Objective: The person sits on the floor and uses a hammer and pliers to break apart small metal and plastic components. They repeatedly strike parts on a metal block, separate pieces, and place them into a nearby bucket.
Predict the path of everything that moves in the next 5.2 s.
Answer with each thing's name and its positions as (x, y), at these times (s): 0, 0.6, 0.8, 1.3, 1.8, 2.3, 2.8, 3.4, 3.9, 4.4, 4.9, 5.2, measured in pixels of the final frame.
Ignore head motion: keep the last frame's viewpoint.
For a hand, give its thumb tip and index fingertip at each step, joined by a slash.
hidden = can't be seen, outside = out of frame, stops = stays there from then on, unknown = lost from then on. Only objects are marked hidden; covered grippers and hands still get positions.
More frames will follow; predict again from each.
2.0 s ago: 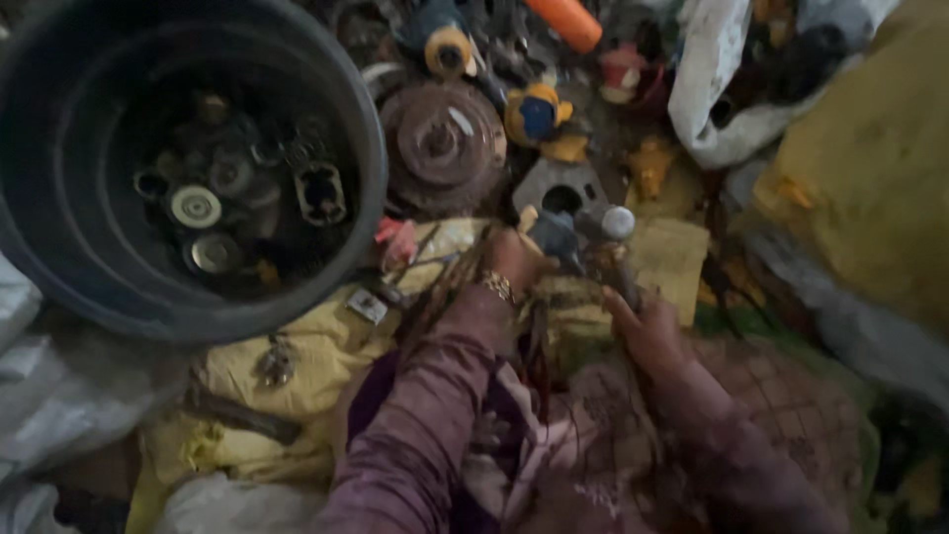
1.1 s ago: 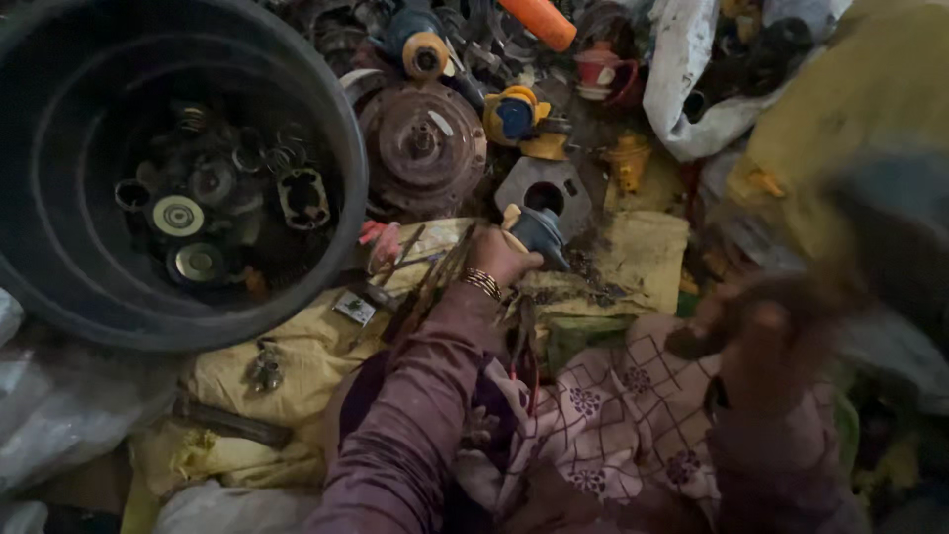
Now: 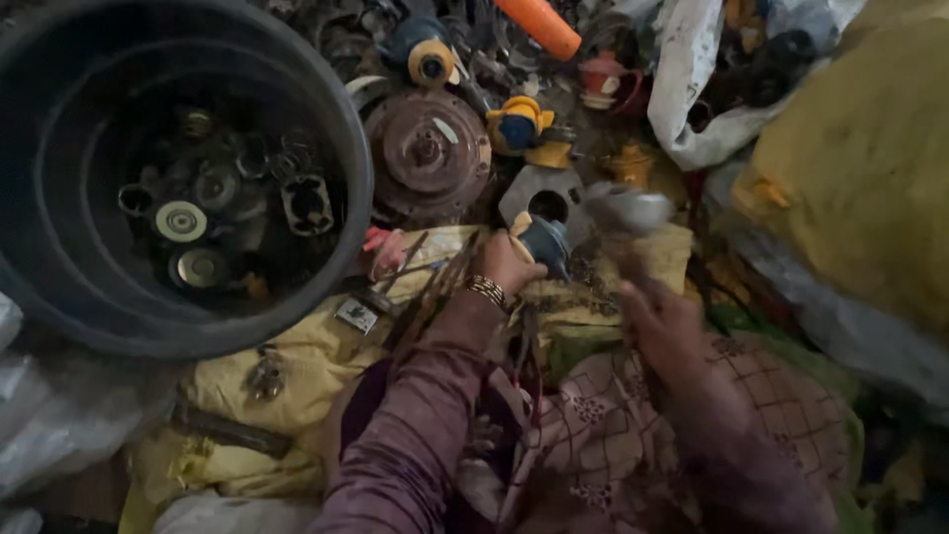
wooden-handled hammer: (630, 252) (610, 257) (660, 271) (617, 391) stops
blue regulator body with cream knob: (541, 242) (539, 243) (525, 240) (500, 233) (511, 239) (512, 246) (513, 269) (514, 301) (497, 290) (512, 306) (508, 305) (510, 312)
round blue-grey regulator cap: hidden hidden hidden (677, 206) (673, 195) (693, 234) outside hidden hidden hidden hidden hidden
copper-brown diaphragm disc: hidden hidden hidden (512, 226) (524, 232) hidden hidden (528, 298) (505, 283) (525, 305) (521, 304) (525, 313)
left hand: (547, 272)/(511, 244) (542, 274)/(511, 247) (527, 260)/(497, 233) (503, 253)/(488, 217) (511, 255)/(495, 219) (526, 249)/(509, 213) (528, 268)/(507, 232) (531, 307)/(510, 268) (518, 296)/(479, 250) (537, 332)/(521, 269) (528, 334)/(515, 272) (528, 339)/(516, 276)
right hand: (627, 291)/(635, 310) (608, 286)/(622, 314) (647, 315)/(653, 326) (651, 274)/(662, 262) (677, 195)/(692, 182) (719, 241)/(709, 250) (505, 444)/(477, 374) (545, 271)/(552, 261) (578, 278)/(576, 273) (534, 338)/(534, 314) (549, 331)/(539, 320) (546, 347)/(539, 331)

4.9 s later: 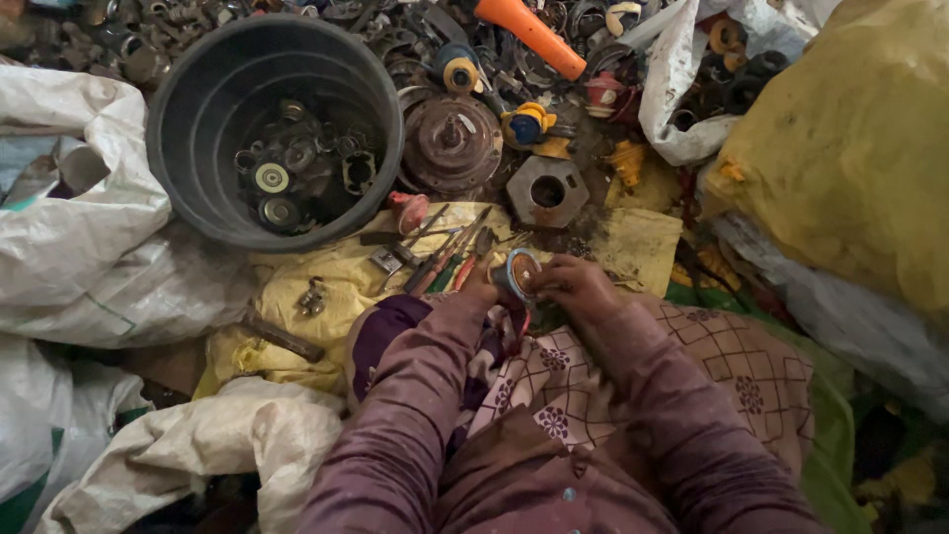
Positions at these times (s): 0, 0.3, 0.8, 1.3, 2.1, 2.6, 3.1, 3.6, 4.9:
blue regulator body with cream knob: (515, 276) (516, 284) (509, 276) (508, 273) (527, 289) (534, 298) (523, 275) (506, 269) (509, 209)
copper-brown diaphragm disc: (523, 273) (526, 281) (519, 272) (520, 268) (544, 289) (549, 299) (632, 282) hidden (242, 154)
left hand: (529, 301)/(523, 250) (529, 306)/(524, 255) (532, 304)/(526, 259) (529, 308)/(528, 261) (529, 295)/(534, 256) (539, 307)/(547, 274) (529, 280)/(523, 245) (515, 273)/(502, 240) (505, 216)/(498, 187)
right hand: (544, 295)/(537, 285) (539, 306)/(535, 292) (534, 298)/(529, 281) (539, 291)/(543, 279) (549, 282)/(538, 269) (553, 289)/(546, 284) (630, 277)/(642, 264) (483, 148)/(511, 71) (602, 272)/(603, 271)

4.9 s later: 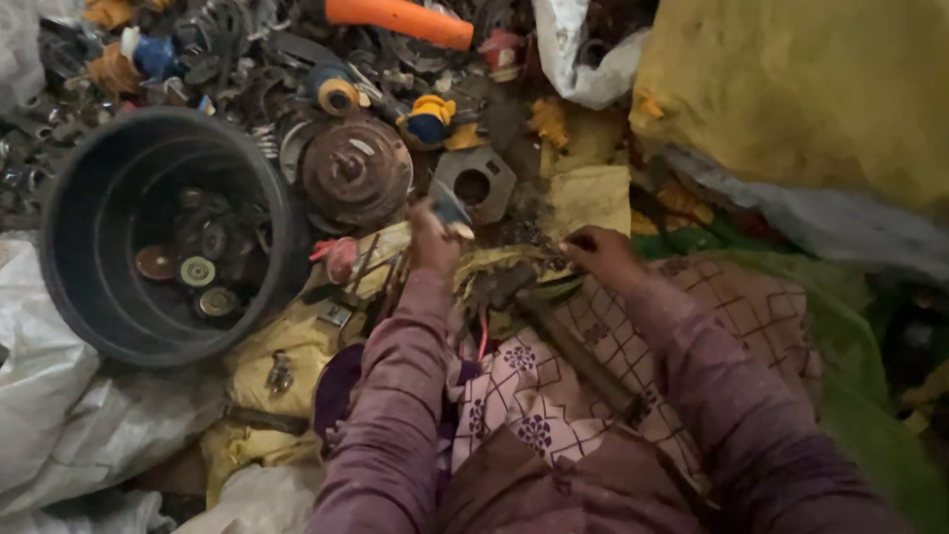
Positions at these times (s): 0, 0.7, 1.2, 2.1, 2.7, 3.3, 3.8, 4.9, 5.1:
wooden-handled hammer: (564, 338) (564, 338) (564, 338) (564, 338) (564, 338) (564, 338) (566, 324) (481, 182) (476, 222)
blue regulator body with cream knob: (449, 211) (504, 270) (555, 248) (565, 235) (552, 249) (542, 265) (446, 224) (447, 211) (450, 209)
red-handled pliers: (474, 323) (474, 323) (477, 318) (393, 256) (513, 339) (505, 339) (429, 282) (418, 257) (424, 251)
left hand: (448, 219)/(430, 192) (514, 295)/(486, 247) (487, 302)/(474, 295) (394, 282)/(390, 255) (511, 406)/(517, 360) (516, 374)/(511, 363) (454, 305)/(435, 301) (443, 290)/(433, 289) (438, 270)/(431, 278)
right hand: (563, 246)/(568, 241) (552, 244)/(546, 257) (574, 226)/(546, 223) (585, 222)/(576, 195) (570, 239)/(562, 213) (552, 260)/(549, 233) (547, 314)/(572, 299) (490, 251)/(510, 207) (482, 260)/(505, 243)

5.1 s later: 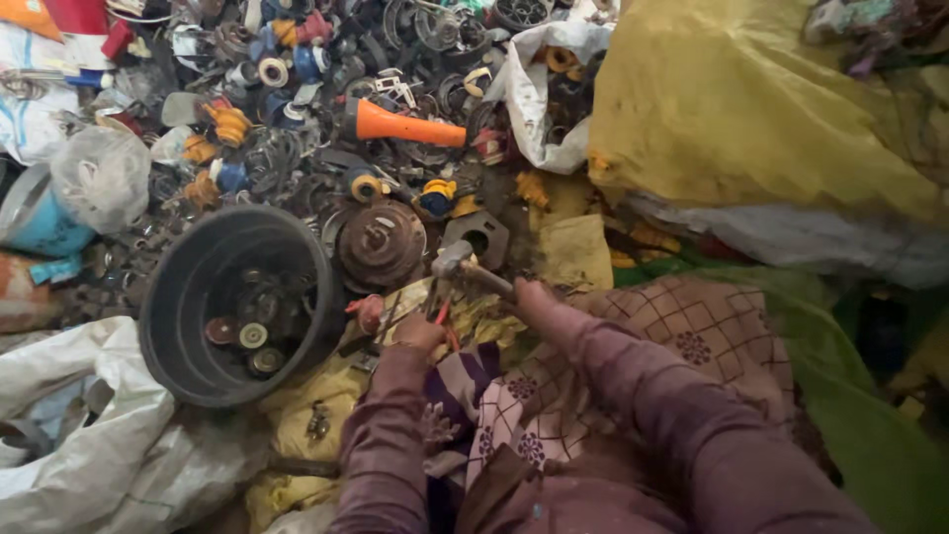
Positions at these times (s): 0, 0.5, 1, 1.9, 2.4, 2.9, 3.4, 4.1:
wooden-handled hammer: (482, 276) (518, 195) (532, 181) (501, 256) (543, 168) (508, 189) (498, 253) (503, 218)
red-handled pliers: (439, 304) (465, 308) (468, 308) (474, 297) (479, 293) (478, 294) (469, 303) (476, 297)
left hand: (453, 322)/(447, 330) (471, 327)/(472, 345) (482, 329)/(475, 337) (482, 297)/(468, 313) (487, 293)/(473, 307) (485, 304)/(476, 319) stops
right hand: (490, 307)/(509, 292) (520, 248)/(538, 266) (553, 205)/(558, 223) (514, 268)/(540, 265) (544, 216)/(548, 223) (538, 222)/(547, 230) (518, 270)/(541, 283) (526, 246)/(539, 254)

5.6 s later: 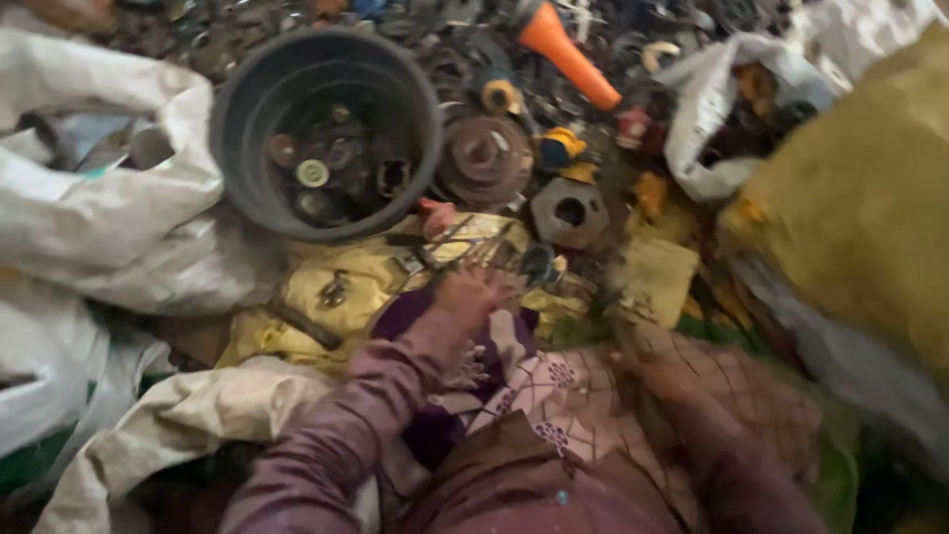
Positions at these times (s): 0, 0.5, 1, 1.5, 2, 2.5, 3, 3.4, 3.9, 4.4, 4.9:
wooden-handled hammer: (623, 319) (624, 321) (625, 319) (625, 320) (631, 325) (631, 325) (631, 324) (630, 259) (593, 251) (598, 246) (609, 255)
blue regulator body with cream knob: (540, 266) (542, 220) (542, 197) (529, 204) (533, 241) (538, 248) (540, 248) (539, 250) (535, 249) (536, 262) (544, 248)
red-handled pliers: (497, 271) (483, 229) (487, 213) (489, 245) (483, 235) (500, 239) (505, 240) (498, 237) (493, 241) (491, 249) (490, 252)
left hand: (494, 288)/(491, 273) (487, 245)/(481, 237) (494, 235)/(484, 221) (471, 261)/(476, 239) (475, 243)/(472, 239) (497, 225)/(494, 221) (502, 216)/(500, 214) (490, 221)/(489, 216) (484, 226)/(481, 222) (481, 242)/(479, 237) (475, 263)/(465, 244)
right hand: (617, 344)/(619, 356) (617, 328)/(612, 341) (612, 325)/(610, 344) (613, 324)/(607, 339) (616, 328)/(612, 343) (618, 333)/(618, 345) (616, 334)/(615, 346) (609, 289)/(618, 277) (585, 283)/(600, 276) (592, 276)/(601, 280) (603, 282)/(609, 282)

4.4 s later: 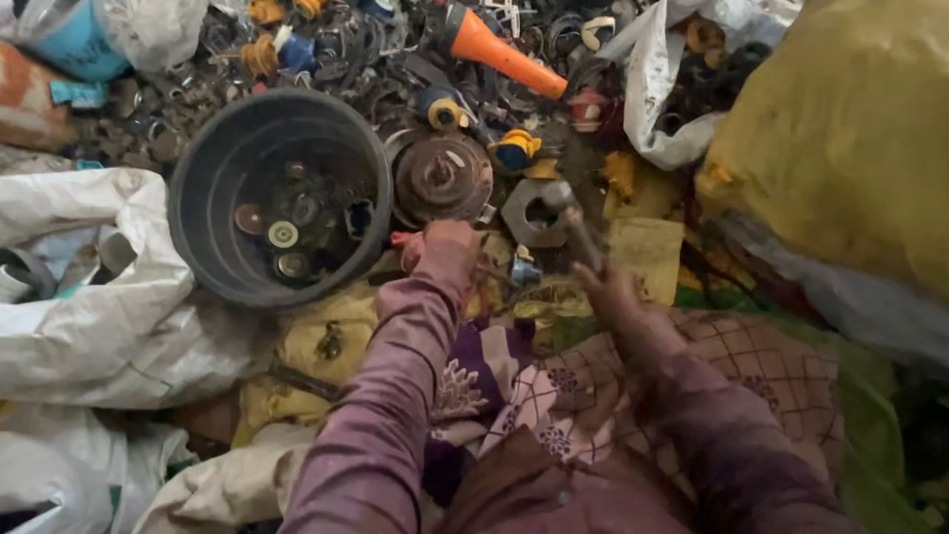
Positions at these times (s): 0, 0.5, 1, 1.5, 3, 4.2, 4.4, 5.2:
wooden-handled hammer: (580, 237) (588, 247) (608, 239) (587, 255) (546, 259) (614, 237) (608, 236) (568, 250)
blue regulator body with cream knob: (522, 267) (525, 252) (520, 252) (524, 254) (526, 264) (505, 249) (511, 253) (527, 264)
left hand: (463, 260)/(460, 256) (460, 283)/(447, 267) (454, 276)/(441, 262) (454, 278)/(447, 269) (467, 279)/(460, 273) (467, 272)/(450, 271) (462, 275)/(449, 266) (467, 293)/(447, 282)
right hand: (580, 269)/(591, 270) (587, 276)/(596, 273) (601, 275)/(605, 273) (584, 286)/(588, 278) (548, 278)/(569, 288) (619, 264)/(612, 288) (615, 265)/(609, 289) (566, 262)/(576, 276)

